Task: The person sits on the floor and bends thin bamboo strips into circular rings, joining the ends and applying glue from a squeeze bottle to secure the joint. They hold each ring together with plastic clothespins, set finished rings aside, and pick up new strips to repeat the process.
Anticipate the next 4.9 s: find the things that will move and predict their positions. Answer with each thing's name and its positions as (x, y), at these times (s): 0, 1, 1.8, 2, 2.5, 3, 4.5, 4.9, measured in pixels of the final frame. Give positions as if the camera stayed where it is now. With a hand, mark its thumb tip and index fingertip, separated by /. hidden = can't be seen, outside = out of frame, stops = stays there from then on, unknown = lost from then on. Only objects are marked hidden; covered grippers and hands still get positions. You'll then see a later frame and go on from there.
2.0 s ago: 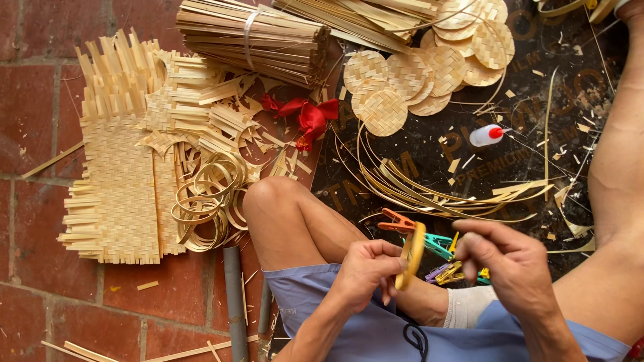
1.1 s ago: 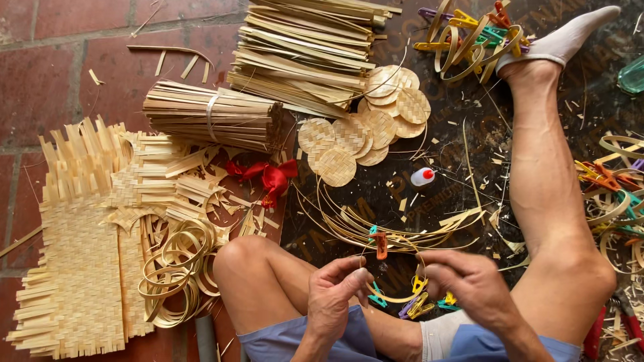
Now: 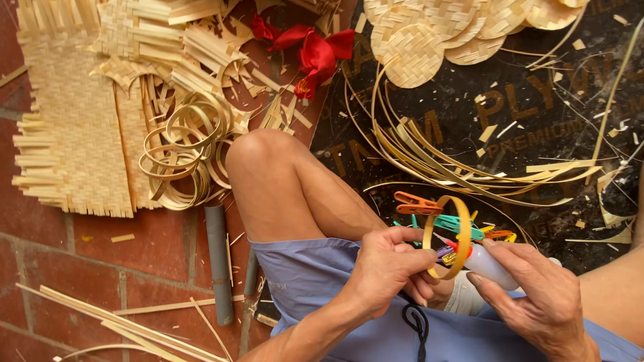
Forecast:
bamboo ring with orange and teal clothespins: (447, 237) (460, 224) (527, 58) outside outside outside outside hidden
white glue bottle with red cap: (487, 264) (492, 253) (599, 110) (600, 92) (588, 103) (621, 76) stops
thin bamboo strip: hidden hidden hidden hidden hidden hidden (545, 304) (444, 311)
left hand: (433, 251)/(434, 243) (443, 242)/(444, 244) (498, 48)/(490, 58) outside outside (412, 180)/(403, 187) (394, 251)/(412, 247) (327, 261)/(344, 253)
right hand: (474, 274)/(491, 241) (479, 265)/(488, 229) (580, 123)/(607, 98) (578, 97)/(618, 81) (564, 106)/(612, 86) (603, 115)/outside outside/(640, 329) (543, 289)/(525, 283)

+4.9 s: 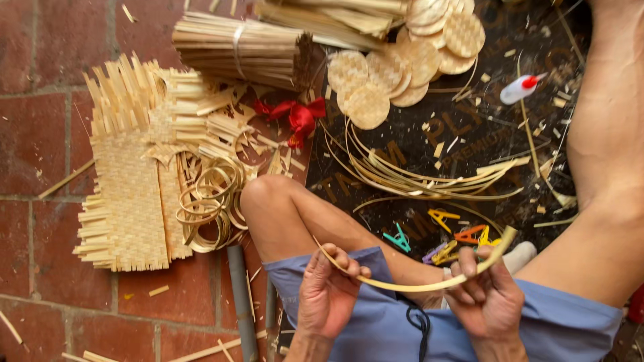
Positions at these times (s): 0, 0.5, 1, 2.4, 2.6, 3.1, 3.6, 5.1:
thin bamboo strip: (423, 288) (370, 287) (379, 270) (381, 267) (386, 270) (390, 280) (380, 266) (366, 238)
left hand: (320, 259)/(333, 251) (336, 291)/(343, 291) (366, 278)/(373, 276) (368, 277)/(370, 275) (377, 285)/(378, 281) (400, 324)/(396, 310) (383, 300)/(379, 280) (380, 262)/(378, 253)
right hand: (504, 259)/(486, 255) (402, 280)/(403, 284) (395, 271)/(393, 271) (407, 271)/(407, 267) (393, 289)/(402, 279) (421, 302)/(428, 286) (385, 291)/(385, 275) (499, 129)/(518, 119)

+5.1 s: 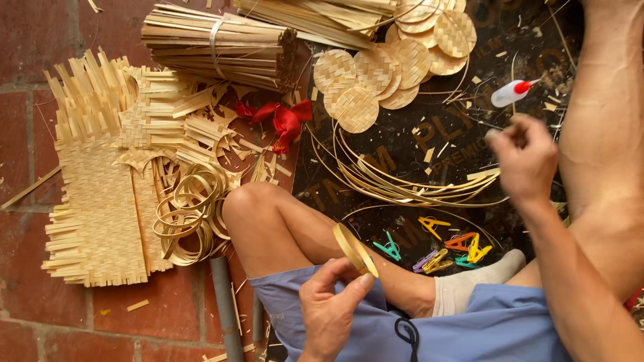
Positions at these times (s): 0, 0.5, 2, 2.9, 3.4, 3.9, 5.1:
white glue bottle with red cap: (510, 94) (470, 149) (413, 272) (469, 119) stops
thin bamboo strip: (355, 251) (345, 240) (359, 254) (360, 255) (361, 255) (362, 259) (340, 250)
yellow clothespin: (433, 226) (433, 226) (433, 226) (433, 226) (411, 247) (378, 285) (372, 300)
teal clothespin: (388, 247) (388, 247) (388, 247) (388, 247) (388, 247) (388, 247) (354, 268)
left hand: (370, 277)/(368, 266) (364, 269)/(362, 251) (378, 286)/(378, 266) (370, 281)/(371, 268) (368, 283)/(369, 270) (364, 288)/(369, 275) (355, 284)/(350, 208)
right hand: (489, 135)/(508, 124) (457, 164)/(478, 134) (451, 287)/(421, 254) (473, 141)/(495, 115) (420, 257)/(415, 235) (397, 294)/(380, 276) (353, 263)/(351, 248)

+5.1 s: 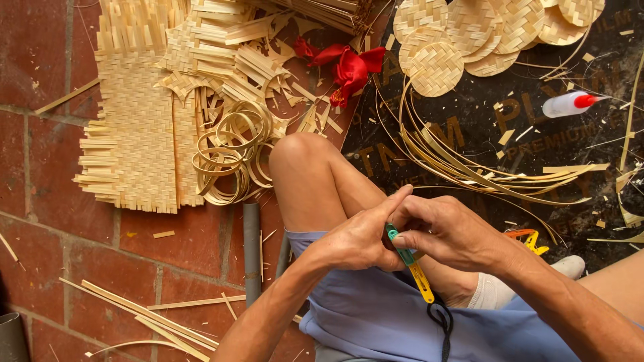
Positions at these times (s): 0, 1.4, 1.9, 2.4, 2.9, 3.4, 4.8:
thin bamboo strip: (392, 226) (513, 239) outside outside outside outside hidden
thin bamboo strip: hidden hidden hidden hidden hidden (519, 249) (432, 268)
yellow clothespin: (422, 285) (543, 234) outside outside outside outside hidden
teal clothespin: (401, 246) (520, 174) (635, 80) outside outside outside hidden
left hand: (398, 262)/(407, 183) (428, 221)/(437, 163) (401, 183)/(411, 169) (389, 170)/(397, 158) (388, 168)/(397, 167) (384, 207)/(398, 203) (418, 272)/(421, 269)
right hand: (401, 242)/(401, 226) (544, 213)/(540, 191) outside outside (492, 182)/(495, 177) (537, 265)/(533, 252) (448, 277)/(445, 275)

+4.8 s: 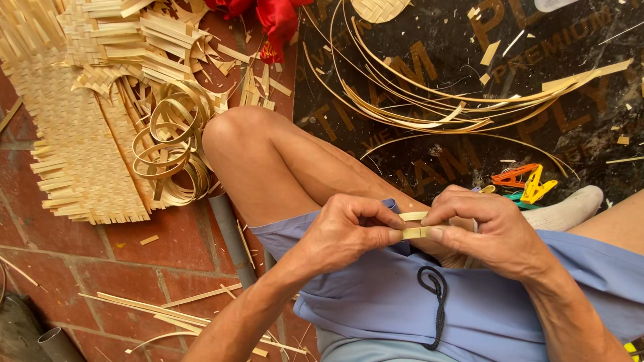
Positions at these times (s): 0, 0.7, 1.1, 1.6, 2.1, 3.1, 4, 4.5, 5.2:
thin bamboo strip: (414, 225) (413, 229) (412, 229) (420, 222) (446, 245) (397, 227) (410, 224) (409, 227) (402, 223)
left hand: (398, 233)/(402, 228) (406, 241)/(407, 234) (406, 244)/(407, 235) (408, 239)/(403, 231) (443, 307)/(441, 284) (397, 250)/(397, 229) (421, 254)/(420, 247) (418, 261)/(418, 253) (407, 253)/(411, 244)
right hand: (432, 233)/(430, 231) (424, 242)/(430, 243) (420, 243)/(422, 241) (424, 249)/(425, 225) (475, 294)/(483, 275) (413, 239)/(421, 195) (421, 265)/(428, 256) (435, 272)/(428, 246) (421, 271)/(415, 242)

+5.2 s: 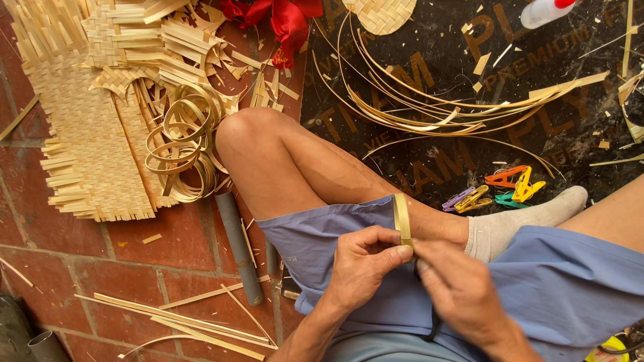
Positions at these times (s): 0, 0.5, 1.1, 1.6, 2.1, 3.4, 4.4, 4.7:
white glue bottle with red cap: (546, 10) (546, 10) (546, 10) (546, 10) (546, 10) (546, 10) outside (527, 192)
thin bamboo strip: (402, 220) (392, 222) (392, 226) (391, 227) (397, 227) (408, 223) (390, 203) (392, 195)
left hand: (407, 249)/(411, 241) (394, 241)/(384, 230) (388, 246)/(384, 236) (389, 247)/(385, 240) (390, 250)/(388, 247) (405, 267)/(404, 245) (401, 239)/(402, 221) (407, 240)/(408, 217)
right hand: (420, 265)/(415, 236) (405, 242)/(398, 226) (406, 241)/(403, 223) (404, 241)/(400, 227) (425, 251)/(428, 239) (410, 258)/(406, 243) (528, 14)/outside (512, 203)/(524, 157)

